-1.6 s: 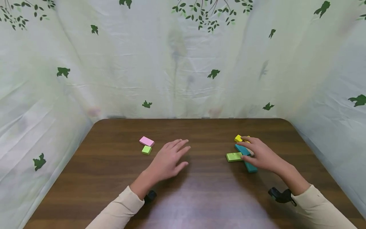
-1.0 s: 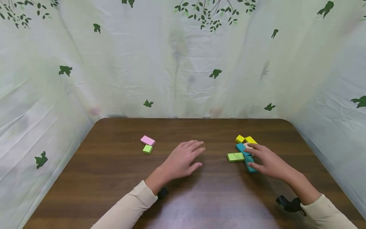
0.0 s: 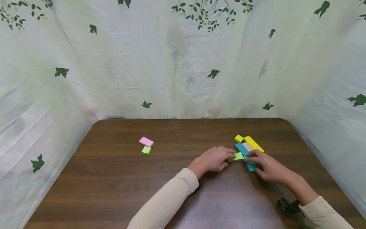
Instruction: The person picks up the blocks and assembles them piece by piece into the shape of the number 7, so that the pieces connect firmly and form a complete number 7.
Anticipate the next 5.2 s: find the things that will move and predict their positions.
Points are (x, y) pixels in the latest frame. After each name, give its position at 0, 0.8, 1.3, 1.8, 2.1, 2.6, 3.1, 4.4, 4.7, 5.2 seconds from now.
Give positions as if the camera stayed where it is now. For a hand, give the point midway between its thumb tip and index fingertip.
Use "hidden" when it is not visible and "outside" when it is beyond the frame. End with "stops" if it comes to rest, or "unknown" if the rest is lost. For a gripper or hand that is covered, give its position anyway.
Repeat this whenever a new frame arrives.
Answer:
lime green rectangular block: (236, 157) (233, 165) (232, 167) (232, 167) (231, 167) (229, 167) (219, 164) (186, 177) (190, 181) (192, 184)
teal rectangular block: (250, 165) (253, 166) (254, 169) (251, 172) stops
left hand: (226, 160) (228, 166) (226, 167) (227, 167) (226, 168) (224, 167) (214, 165) (181, 180) (184, 182) (187, 186)

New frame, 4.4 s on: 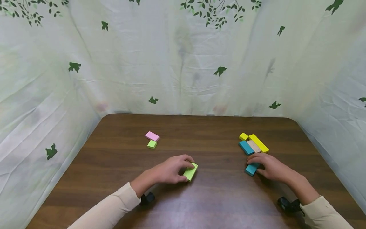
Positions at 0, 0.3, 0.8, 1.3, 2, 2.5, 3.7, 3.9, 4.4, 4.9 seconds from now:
lime green rectangular block: (190, 171) (193, 175) (196, 179) (197, 180) stops
teal rectangular block: (252, 169) (252, 168) (252, 168) (252, 168) (251, 168) (251, 168) (237, 143) (231, 141) (214, 143) (207, 153)
left hand: (185, 174) (188, 177) (191, 181) stops
right hand: (246, 167) (246, 167) (245, 167) (245, 167) (245, 167) (244, 166) (231, 143) (226, 141) (208, 143) (202, 150)

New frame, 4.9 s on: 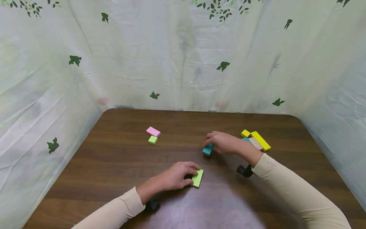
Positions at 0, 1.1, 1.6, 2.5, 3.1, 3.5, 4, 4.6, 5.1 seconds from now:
teal rectangular block: (208, 149) (202, 161) stops
left hand: (191, 179) (191, 178) (191, 179) (191, 177) (193, 174) stops
right hand: (203, 147) (195, 158) (194, 160) (196, 159) (196, 159) (196, 159) (196, 159) (212, 151) (246, 147)

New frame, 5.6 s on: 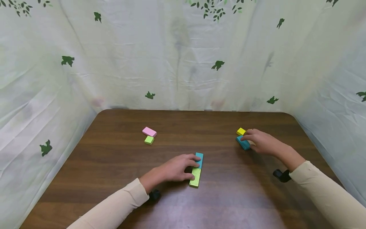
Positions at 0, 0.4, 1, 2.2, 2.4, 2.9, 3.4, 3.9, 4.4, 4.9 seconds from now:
teal rectangular block: (244, 143) (243, 144) (239, 146) (231, 142) (226, 140) (216, 135) (204, 134) (202, 145) (201, 145) (201, 149)
right hand: (240, 143) (238, 145) (234, 146) (224, 142) (220, 140) (210, 135) (198, 133) (195, 143) (196, 143) (195, 147)

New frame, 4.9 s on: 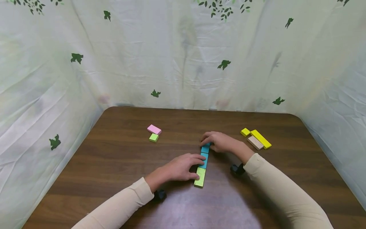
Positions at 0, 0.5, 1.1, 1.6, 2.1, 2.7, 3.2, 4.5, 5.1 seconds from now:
right hand: (199, 146) (199, 147) (200, 146) (200, 147) (200, 146) (222, 142) (249, 142) (248, 145) (245, 148)

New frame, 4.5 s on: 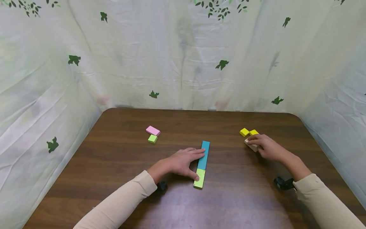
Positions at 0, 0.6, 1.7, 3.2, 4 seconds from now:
beige wooden block: (252, 146) (249, 148) (239, 141) (210, 136) (207, 136)
right hand: (247, 145) (244, 148) (235, 141) (204, 134) (202, 134)

